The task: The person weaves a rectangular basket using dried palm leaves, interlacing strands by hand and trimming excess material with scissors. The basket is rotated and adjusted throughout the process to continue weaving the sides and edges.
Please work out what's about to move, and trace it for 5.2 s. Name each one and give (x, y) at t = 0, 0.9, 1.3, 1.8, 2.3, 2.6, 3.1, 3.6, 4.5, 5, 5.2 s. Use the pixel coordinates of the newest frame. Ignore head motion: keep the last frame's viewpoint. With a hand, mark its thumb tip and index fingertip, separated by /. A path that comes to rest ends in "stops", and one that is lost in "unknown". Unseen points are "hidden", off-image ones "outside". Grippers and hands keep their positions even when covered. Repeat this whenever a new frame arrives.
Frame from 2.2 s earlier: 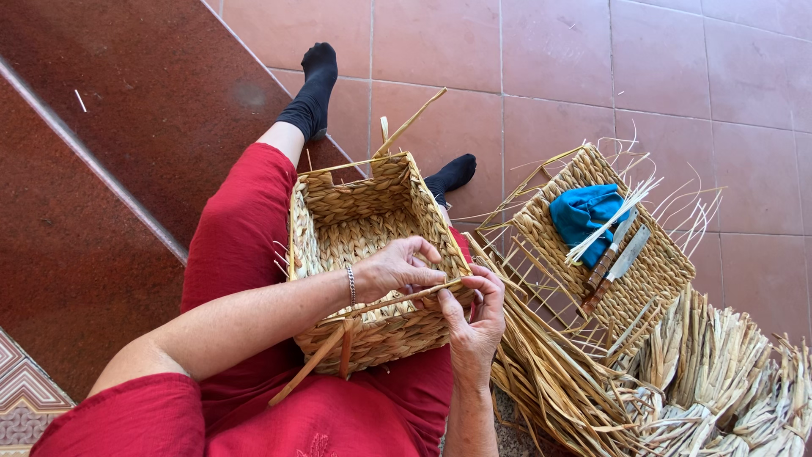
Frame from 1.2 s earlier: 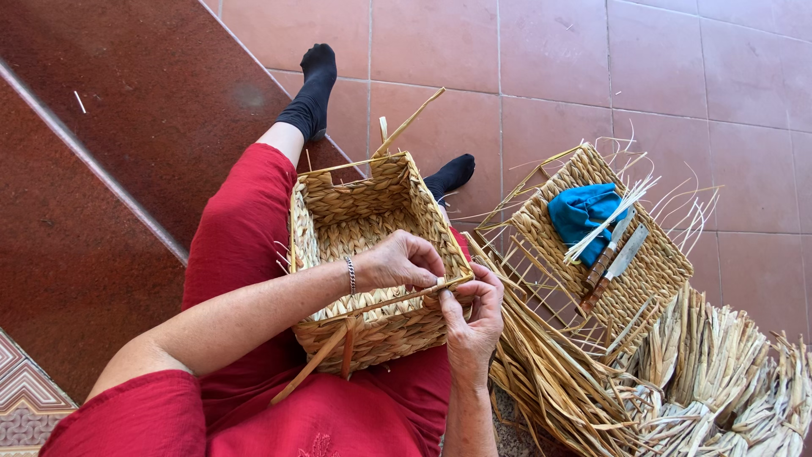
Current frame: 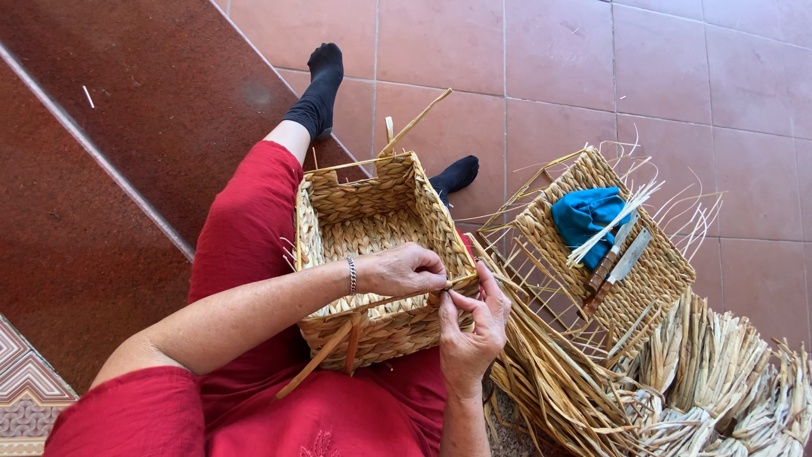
woven rectangular basket: (381, 260) (384, 259) (385, 259) (412, 250) (433, 247) (431, 240) (425, 213) (376, 221) (399, 219) (368, 230) (366, 225)
dark metal scissors: hidden hidden hidden hidden hidden (475, 384) hidden hidden (488, 370) (517, 381) (499, 379)
left hand: (443, 285)/(439, 286) (443, 286)/(447, 280) (439, 297)/(453, 282) (354, 267)/(360, 272) (389, 280)/(396, 265) (365, 286)/(335, 261) (359, 249)/(337, 208) (339, 268)/(325, 206) (326, 273)/(340, 223) (294, 272)/(300, 257) (356, 263)/(362, 246)
right hand: (443, 293)/(451, 289) (453, 299)/(464, 292) (460, 287)/(469, 291) (492, 249)/(496, 252) (529, 241)/(534, 243) (530, 228)/(547, 224) (502, 226)/(520, 203) (432, 326)/(458, 307) (465, 356)/(482, 353) (478, 359)/(509, 358) (470, 367)/(511, 349)

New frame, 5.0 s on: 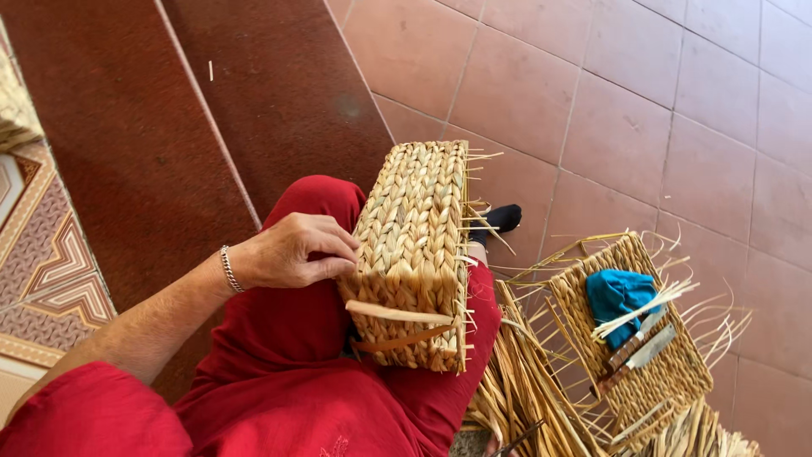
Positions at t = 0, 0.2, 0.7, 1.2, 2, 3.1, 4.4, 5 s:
woven rectangular basket: (411, 251) (412, 245) (404, 245) (404, 245) (406, 245) (425, 252) (404, 255) (409, 192)
dark metal scissors: (518, 439) (505, 430) (479, 393) (466, 355) (468, 354) (512, 341) (475, 351) (461, 314)
long dried leaf strip: hidden hidden hidden hidden (441, 327) (160, 256) (112, 266) (112, 266)
left hand: (349, 267)/(360, 255) (413, 274)/(424, 260) (457, 297)/(454, 295) (447, 298)/(469, 250) (443, 380)/(435, 373) (121, 237)/(78, 197) (381, 255)/(382, 238) (400, 226)/(368, 183)
right hand: (481, 407)/(510, 415) (475, 411)/(518, 405) (458, 410)/(483, 366) (449, 363)/(462, 324) (453, 358)/(474, 326) (492, 338)/(514, 316) (458, 346)/(473, 328) (450, 303)/(451, 293)

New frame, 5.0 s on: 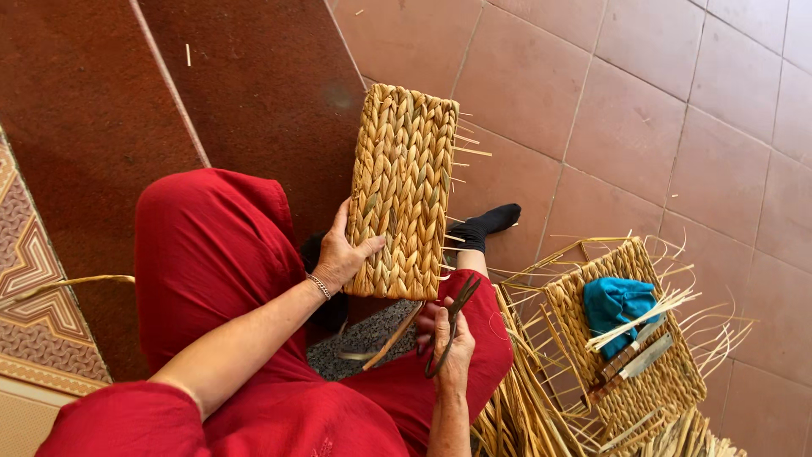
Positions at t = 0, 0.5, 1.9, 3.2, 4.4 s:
dark metal scissors: (452, 324) (444, 314) (445, 315) (444, 311) (469, 309)
right hand: (442, 308)/(443, 296) (443, 309)/(423, 303) (451, 312)/(425, 303) (437, 294)/(439, 293) (472, 295)/(457, 280)

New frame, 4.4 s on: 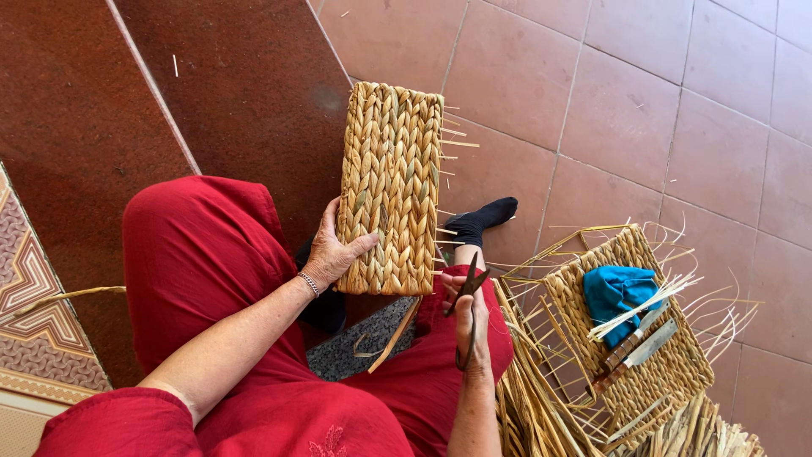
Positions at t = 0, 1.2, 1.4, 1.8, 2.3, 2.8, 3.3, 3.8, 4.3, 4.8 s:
dark metal scissors: (468, 305) (450, 282) (451, 283) (447, 286) (450, 276) (454, 270) (451, 258) (460, 237) (454, 220) (456, 216)
right hand: (470, 290)/(455, 276) (445, 264)/(439, 269) (443, 261)/(438, 275) (439, 267)/(435, 268) (444, 256)/(441, 271) (438, 252)/(445, 250) (442, 239)/(447, 247) (462, 219)/(442, 224) (451, 197)/(440, 208) (453, 197)/(440, 202)

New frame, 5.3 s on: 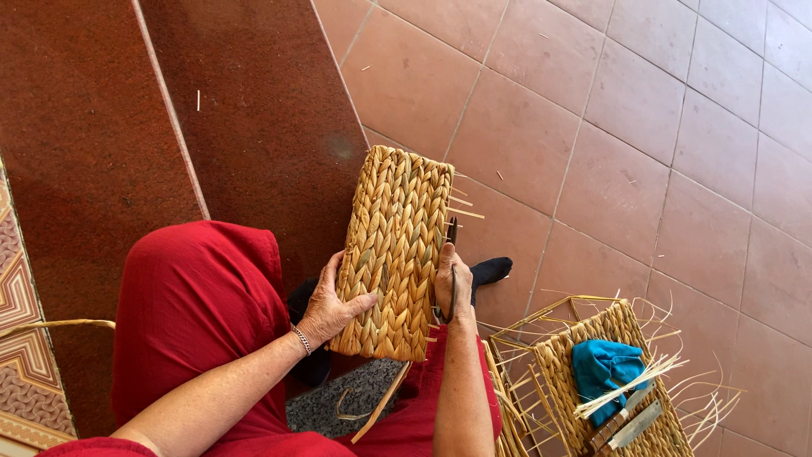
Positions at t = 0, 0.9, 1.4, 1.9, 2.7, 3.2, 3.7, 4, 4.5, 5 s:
dark metal scissors: (450, 264) (455, 250) (461, 252) (457, 241) (461, 242) (460, 238) (459, 234) (460, 236) (462, 234) (466, 257)
left hand: (386, 292)/(352, 239) (386, 293)/(351, 239) (387, 294)/(352, 240) (385, 296)/(350, 243) (385, 297)/(351, 243) (386, 297)/(349, 242) (386, 298)/(349, 242) (387, 297)/(350, 242) (383, 286)/(346, 240) (415, 164)/(384, 133)
right hand: (447, 238)/(434, 248) (455, 221)/(440, 235) (462, 223)/(439, 235) (453, 212)/(440, 230) (477, 215)/(439, 228) (460, 207)/(444, 221) (459, 205)/(445, 223) (456, 208)/(447, 229) (456, 204)/(444, 220) (438, 246)/(448, 235)

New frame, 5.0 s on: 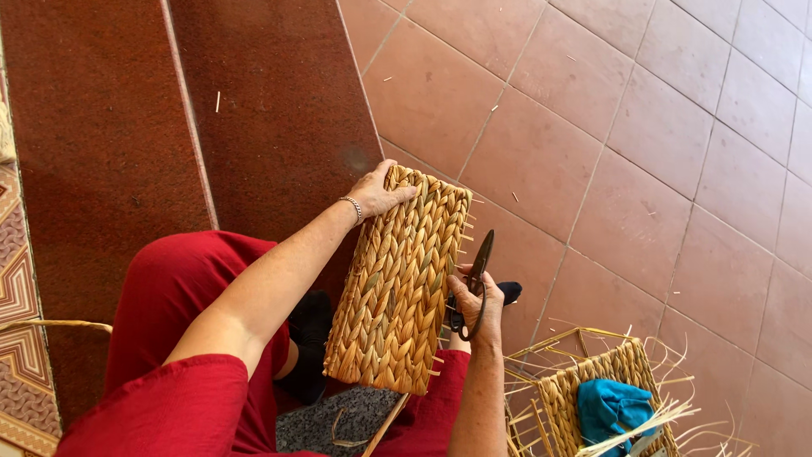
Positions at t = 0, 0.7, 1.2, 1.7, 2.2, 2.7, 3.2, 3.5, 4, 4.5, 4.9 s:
woven rectangular basket: (398, 279) (438, 244) (435, 288) (437, 288) (437, 289) (437, 287) (429, 281) (420, 292) (398, 320) (399, 376) (388, 365)
dark metal scissors: (475, 282) (477, 347) (482, 444) (468, 410) (467, 404) outside hidden hidden hidden hidden hidden
left hand: (430, 183)/(402, 148) (400, 283)/(397, 232) (387, 354)/(386, 317) (387, 355)/(386, 314) (391, 357)/(389, 314) (366, 333)/(379, 301) (477, 238)/(480, 176) (457, 246)/(454, 192) (415, 263)/(405, 217) (311, 372)/(299, 352) (310, 352)/(286, 336)
right hand: (447, 268)/(458, 258) (449, 325)/(469, 313) (516, 450)/(483, 392) (470, 403)/(463, 377) (465, 394)/(459, 390) (501, 433)/(530, 433) outside outside (400, 419)/(413, 387) (449, 434)/(490, 413) (438, 426)/(479, 412)

